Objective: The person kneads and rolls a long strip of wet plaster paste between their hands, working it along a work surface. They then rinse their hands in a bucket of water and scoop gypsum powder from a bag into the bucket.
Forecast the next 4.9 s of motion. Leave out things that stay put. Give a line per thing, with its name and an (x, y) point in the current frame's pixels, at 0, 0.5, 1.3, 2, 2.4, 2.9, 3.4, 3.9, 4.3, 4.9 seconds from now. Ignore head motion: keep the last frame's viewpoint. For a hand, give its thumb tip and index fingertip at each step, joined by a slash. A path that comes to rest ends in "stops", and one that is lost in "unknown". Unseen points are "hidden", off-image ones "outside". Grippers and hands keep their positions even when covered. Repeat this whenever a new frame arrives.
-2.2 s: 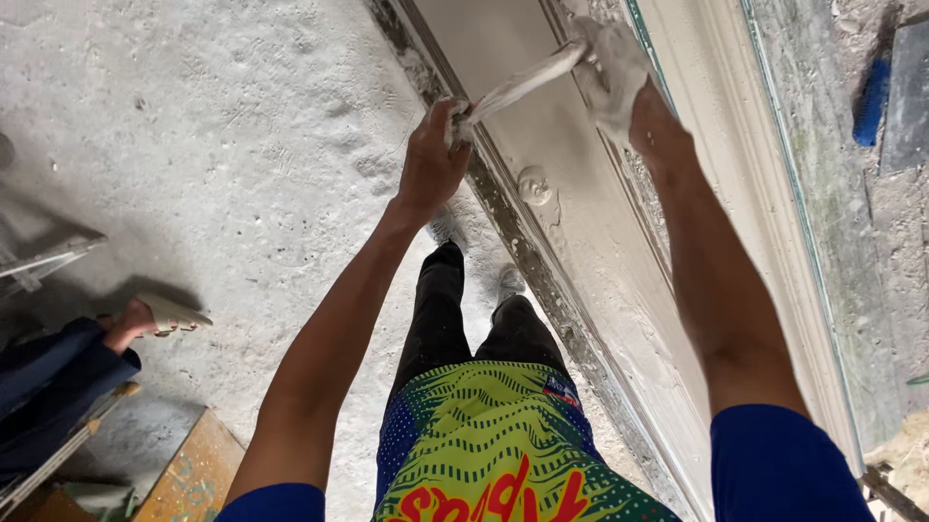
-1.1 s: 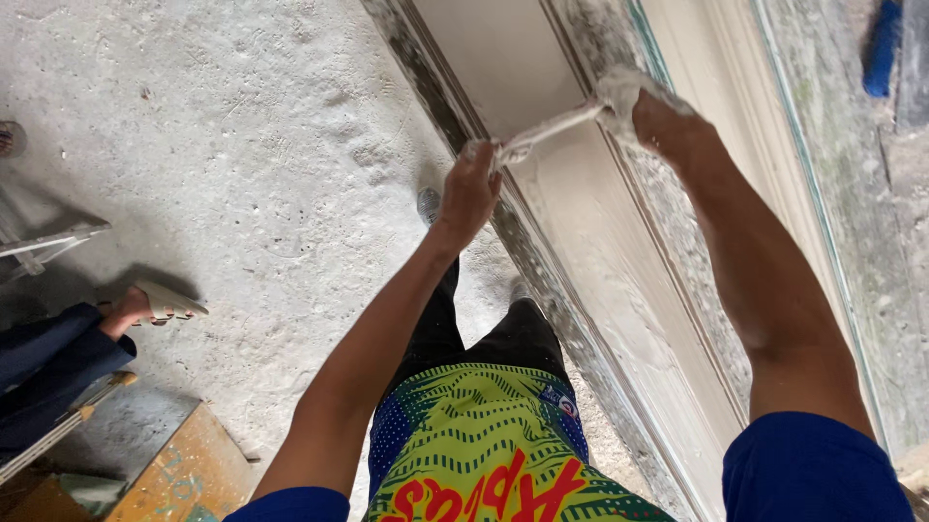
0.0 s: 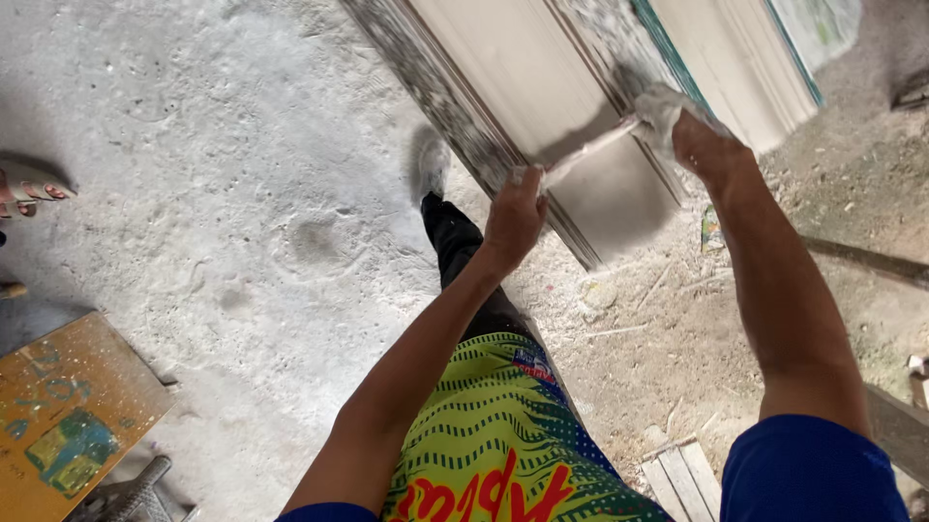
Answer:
curved plaster-coated scraper: (589, 149) (672, 302) outside outside outside hidden hidden hidden hidden outside
left hand: (547, 194)/(543, 169) (659, 334)/(672, 313) (347, 87)/(350, 73) outside outside outside unknown
right hand: (634, 135)/(634, 133) (671, 286)/(656, 290) outside outside outside unknown

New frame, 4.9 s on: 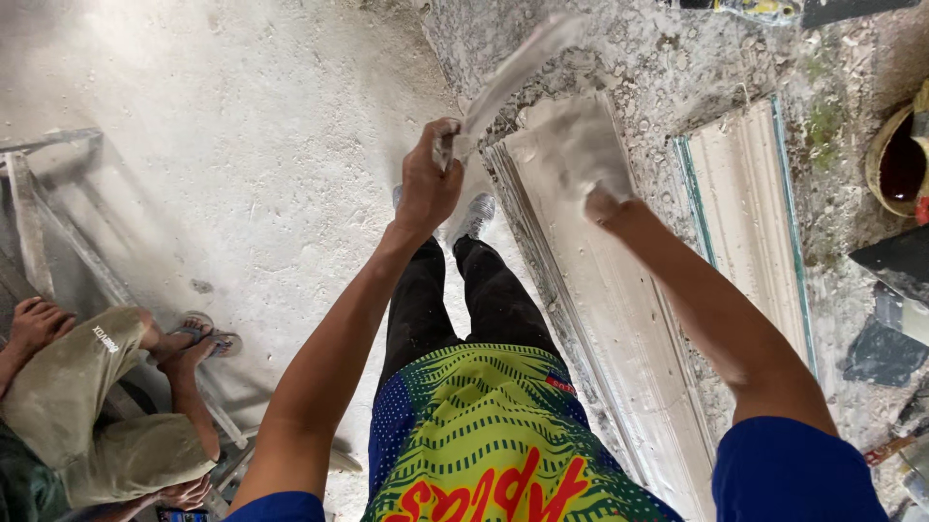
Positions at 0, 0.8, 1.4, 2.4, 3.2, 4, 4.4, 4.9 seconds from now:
curved plaster-coated scraper: (508, 75) (490, 54) (489, 62) (469, 53) (457, 65) (508, 78) (560, 120) (557, 127)
left hand: (458, 153)/(455, 127) (451, 144)/(445, 110) (457, 152)/(445, 120) (440, 147)/(428, 115) (432, 151)/(425, 118) (458, 163)/(456, 135) (498, 172)/(496, 140) (507, 183)/(505, 155)
right hand: (562, 145)/(572, 121) (561, 89)/(557, 89) (546, 66)/(545, 70) (502, 116)/(505, 120) (652, 125)/(648, 89) (607, 175)/(622, 134) (619, 113)/(614, 87) (604, 117)/(602, 96)

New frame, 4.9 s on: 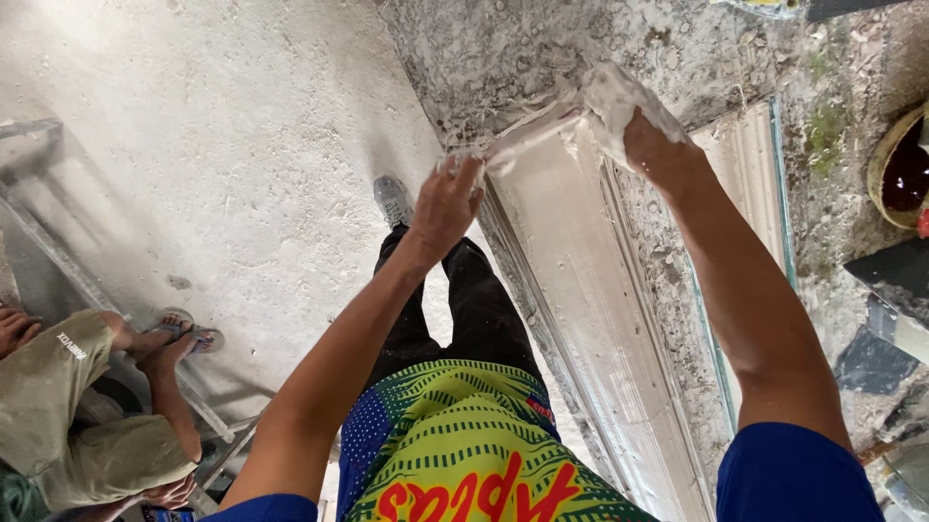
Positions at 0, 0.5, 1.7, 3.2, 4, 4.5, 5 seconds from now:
curved plaster-coated scraper: (534, 129) (534, 117) (577, 239) outside outside outside outside
left hand: (481, 190)/(478, 161) (476, 175)/(471, 150) (523, 277)/(522, 259) outside outside outside outside
right hand: (585, 118)/(583, 95) (584, 102)/(585, 89) (613, 231)/(620, 228) (710, 512)/(707, 500) outside outside outside

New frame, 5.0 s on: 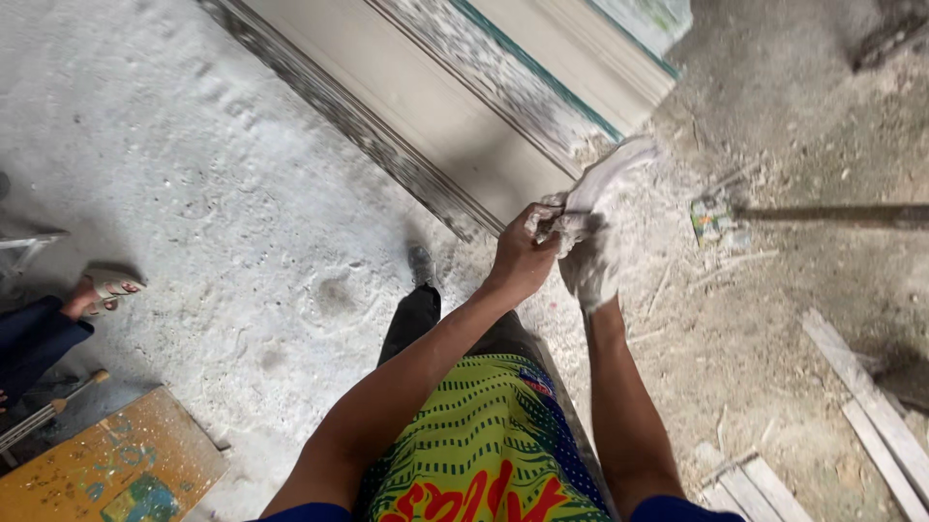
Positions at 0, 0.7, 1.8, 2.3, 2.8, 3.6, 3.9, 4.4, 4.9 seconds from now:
curved plaster-coated scraper: (599, 175) outside outside outside outside outside outside outside outside
left hand: (560, 239)/(559, 218) (206, 65)/(224, 56) outside outside outside outside outside outside outside
right hand: (575, 231)/(573, 208) (315, 33)/(302, 45) outside outside outside outside outside outside outside

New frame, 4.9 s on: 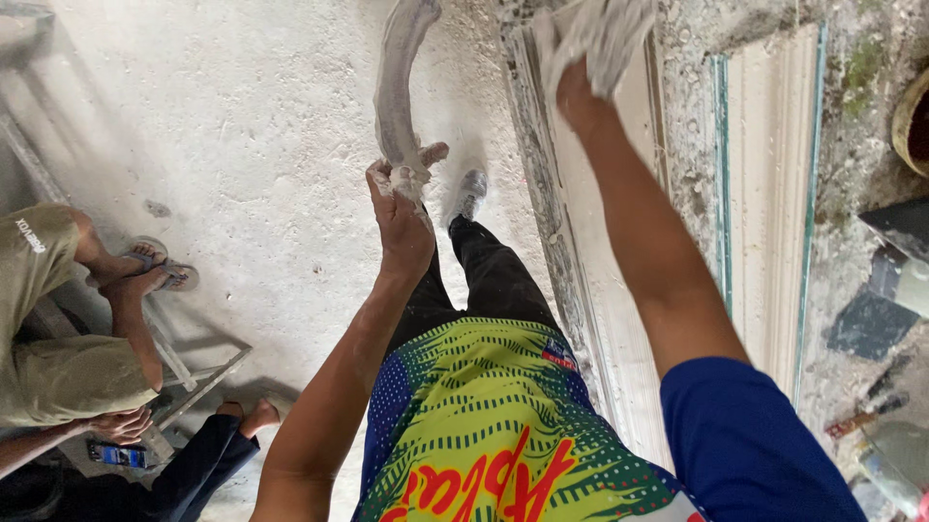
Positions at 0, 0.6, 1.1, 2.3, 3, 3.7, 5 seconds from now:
curved plaster-coated scraper: (393, 75) (450, 38) (506, 13) (589, 116) (623, 269) (648, 422) outside
left hand: (404, 174)/(414, 155) (436, 149)/(442, 123) (461, 76)/(465, 51) (538, 144)/(548, 123) (583, 300)/(591, 283) (619, 446)/(627, 436) outside
right hand: (563, 40)/(604, 14) (570, 199)/(592, 183) outside (635, 105)/(646, 99) (663, 258)/(667, 253) (686, 416)/(686, 408) outside

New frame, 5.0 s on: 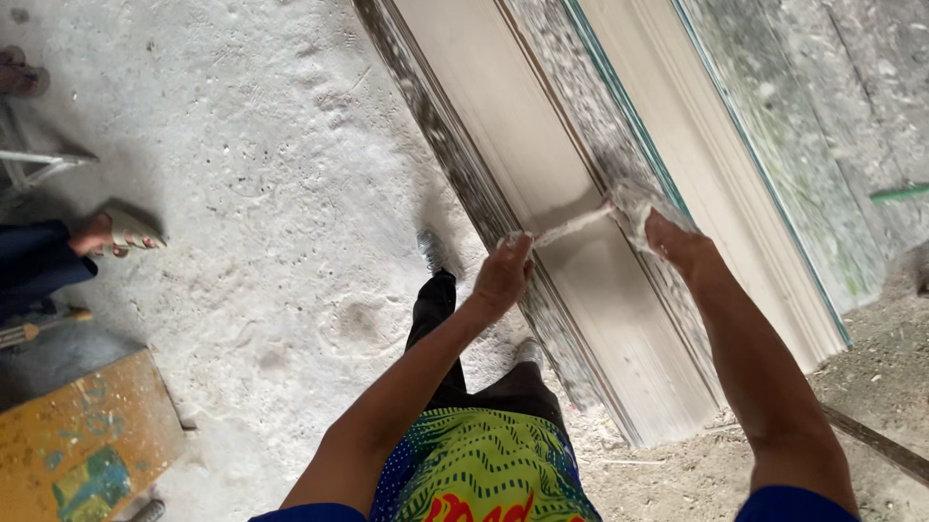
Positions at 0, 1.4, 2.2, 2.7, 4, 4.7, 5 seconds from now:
curved plaster-coated scraper: (572, 225) (279, 9) outside outside outside outside outside
left hand: (531, 256)/(533, 233) (299, 108)/(297, 89) outside outside outside outside outside
right hand: (616, 214)/(614, 209) (297, 92)/(289, 89) outside outside outside outside outside

